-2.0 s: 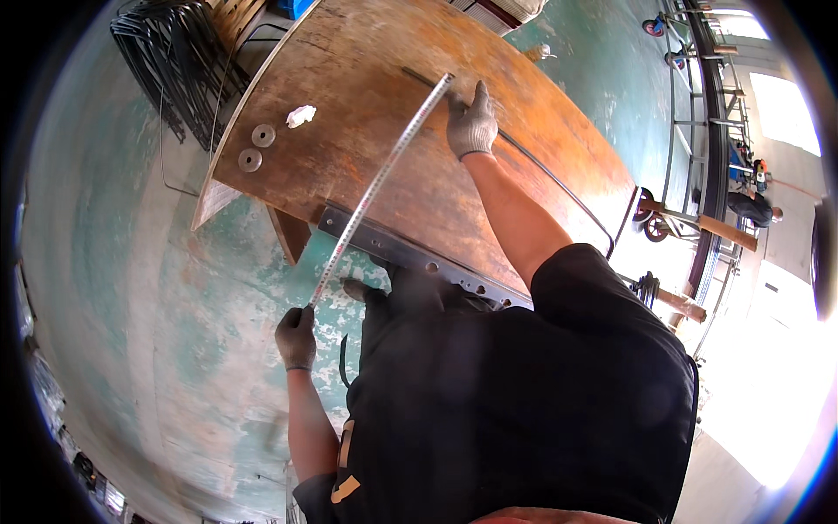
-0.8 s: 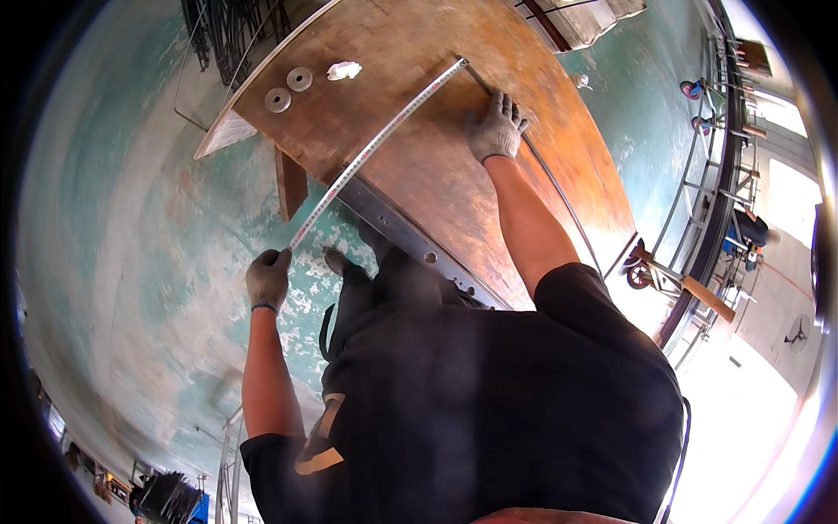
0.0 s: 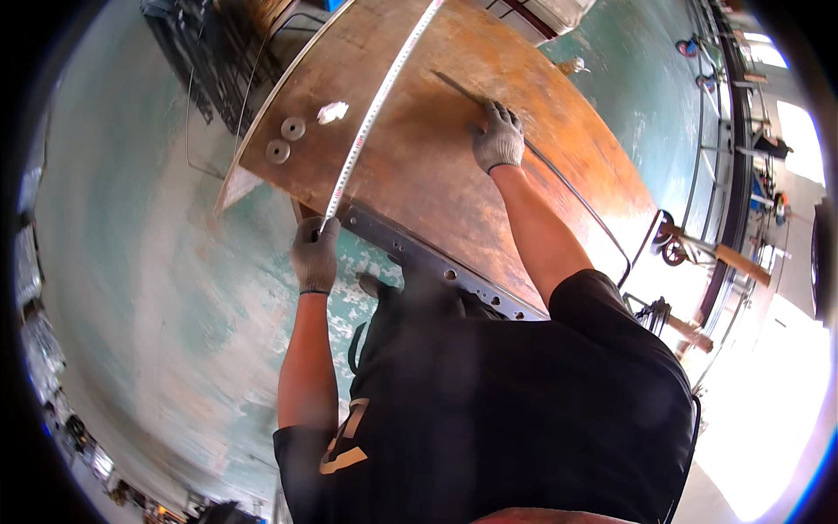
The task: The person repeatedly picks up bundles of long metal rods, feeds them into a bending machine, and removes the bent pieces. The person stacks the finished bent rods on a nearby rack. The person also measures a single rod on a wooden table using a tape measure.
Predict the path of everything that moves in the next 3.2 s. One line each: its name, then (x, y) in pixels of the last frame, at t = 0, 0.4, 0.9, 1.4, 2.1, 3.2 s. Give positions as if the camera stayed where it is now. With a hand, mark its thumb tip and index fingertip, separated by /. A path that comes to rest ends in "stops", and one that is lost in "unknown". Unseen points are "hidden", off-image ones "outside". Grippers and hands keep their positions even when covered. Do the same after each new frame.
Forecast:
tape measure: (371, 115) (361, 73) (363, 94) (363, 94) hidden hidden
single bent metal rod: (563, 179) (579, 191) (688, 445) (557, 494) (537, 510) outside
left hand: (331, 222)/(326, 224) (324, 170)/(301, 173) (366, 209)/(357, 205) (548, 404)/(549, 403) (542, 468)/(540, 467) outside
right hand: (473, 124)/(490, 101) (504, 123)/(509, 119) (738, 458)/(750, 448) outside outside (555, 516)/(556, 518)

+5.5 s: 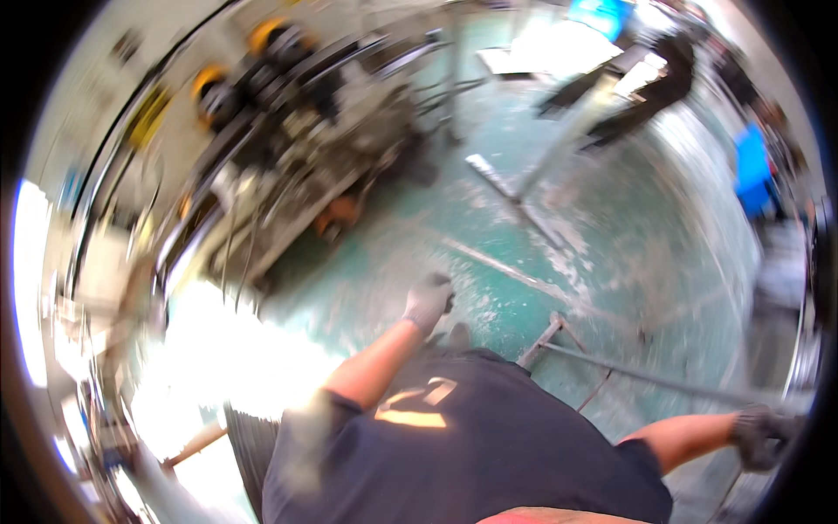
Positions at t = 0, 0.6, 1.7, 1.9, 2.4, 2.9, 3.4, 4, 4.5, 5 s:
bundle of long metal rods: hidden hidden hidden hidden hidden (299, 511) (284, 514) (277, 504) (285, 386) (228, 267)
left hand: (450, 289)/(450, 284) (273, 475)/(265, 475) outside outside outside outside (268, 487)/(261, 488) (288, 453)/(289, 451) (274, 422)/(276, 416) (154, 378)/(154, 375)
right hand: (784, 352)/(790, 351) (352, 315)/(349, 307) (298, 446)/(278, 438) (294, 445)/(281, 435) (292, 439)/(293, 436) (292, 448)/(294, 442) (282, 455)/(285, 439) (274, 445)/(275, 433) (300, 240)/(299, 237) (342, 137)/(333, 137)

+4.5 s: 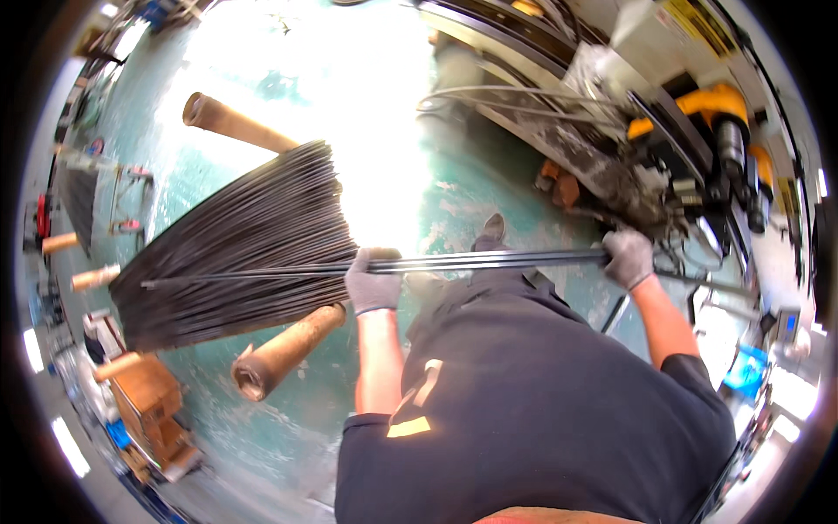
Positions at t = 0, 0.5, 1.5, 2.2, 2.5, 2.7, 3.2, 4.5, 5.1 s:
bundle of long metal rods: (439, 262) (524, 209) (614, 134) (617, 134) (614, 125) (610, 121) (618, 131) (576, 93) (596, 95)
left hand: (372, 251)/(380, 250) (416, 86)/(420, 84) (537, 12)/(539, 12) (602, 48)/(608, 60) (563, 26)/(558, 22) (562, 23)/(564, 23) (550, 18)/(559, 23) outside outside
right hand: (608, 249)/(612, 249) (682, 259)/(678, 242) (727, 204)/(720, 203) (721, 201)/(712, 194) (721, 202)/(708, 197) (721, 199)/(707, 193) (702, 229)/(695, 225) (585, 276)/(585, 279) (579, 264)/(576, 271)

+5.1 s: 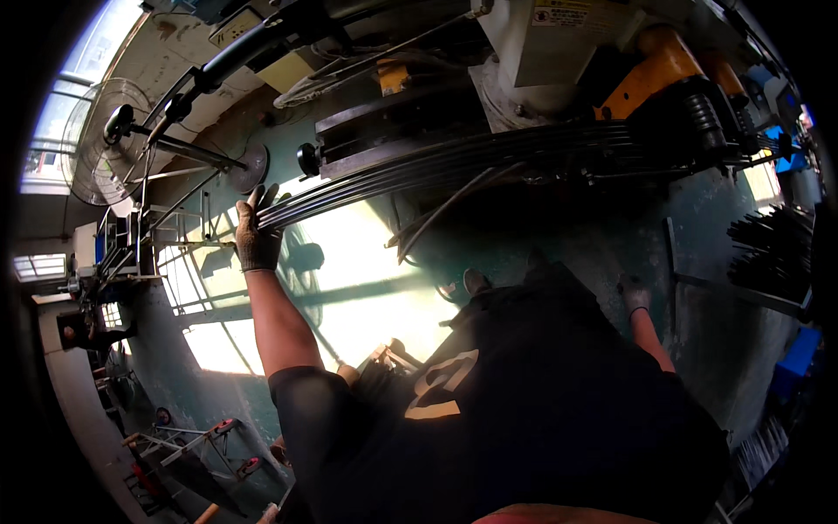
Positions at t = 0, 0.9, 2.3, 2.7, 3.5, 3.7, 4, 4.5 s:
bundle of long metal rods: (537, 141) (563, 196) (600, 113) (587, 88) (655, 56) (660, 59) (657, 56) (655, 50)
left hand: (238, 203)/(264, 186) (467, 261)/(461, 261) (445, 136)/(454, 121) outside unknown
right hand: (623, 280)/(624, 285) (621, 228)/(622, 230) (705, 152)/(698, 147) (692, 124)/(687, 117) (691, 110)/(684, 107) (703, 112)/(696, 110) (698, 112)/(691, 112) (695, 111)/(689, 113)

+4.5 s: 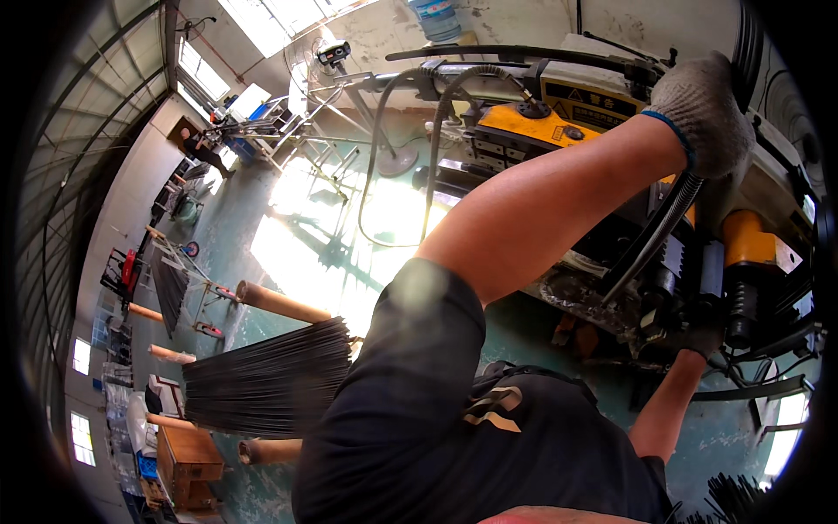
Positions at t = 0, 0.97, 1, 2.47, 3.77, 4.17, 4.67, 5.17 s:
bundle of long metal rods: (704, 220) (639, 232) (637, 235) (667, 341) outside hidden outside hidden
left hand: (729, 128)/(724, 123) (705, 112)/(698, 104) (708, 112)/(699, 99) (724, 156)/(709, 115) unknown
right hand: (721, 302)/(712, 300) (691, 306)/(689, 300) (690, 309)/(690, 303) (710, 340)/(709, 330) outside unknown

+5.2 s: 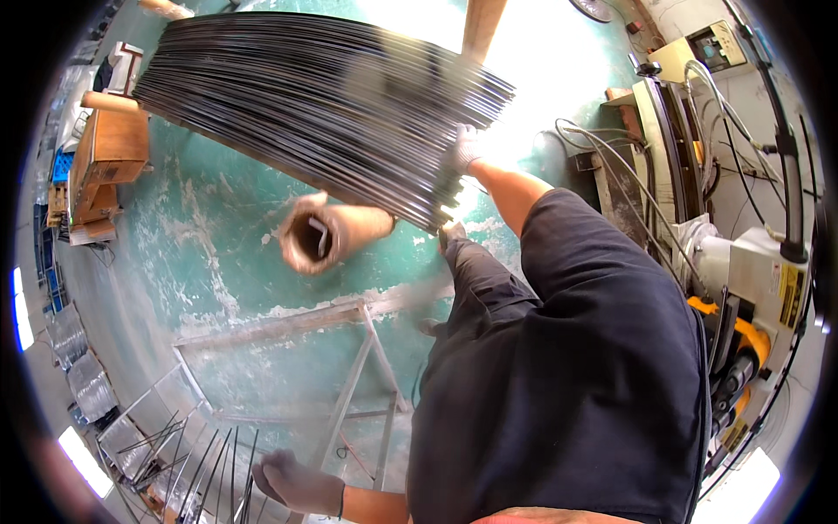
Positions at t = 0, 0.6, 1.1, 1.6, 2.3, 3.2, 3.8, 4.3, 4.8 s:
bundle of long metal rods: hidden hidden (342, 98) (335, 95) (471, 253) (674, 354) (706, 339) (717, 323) (708, 303)
left hand: (270, 464)/(263, 457) (294, 191)/(291, 199) (297, 192)/(299, 203) (456, 200)/(462, 190) (410, 179)/(418, 182) (717, 282)/(718, 275) (725, 170)/(725, 177) (734, 225)/(728, 232) (719, 198)/(723, 197)
right hand: (441, 157)/(458, 127) (426, 162)/(444, 153) (435, 157)/(443, 158) (435, 134)/(448, 136) (599, 365)/(606, 368) (656, 391)/(657, 387) (692, 409)/(687, 405) (703, 395)/(698, 386) (693, 367)/(688, 368)

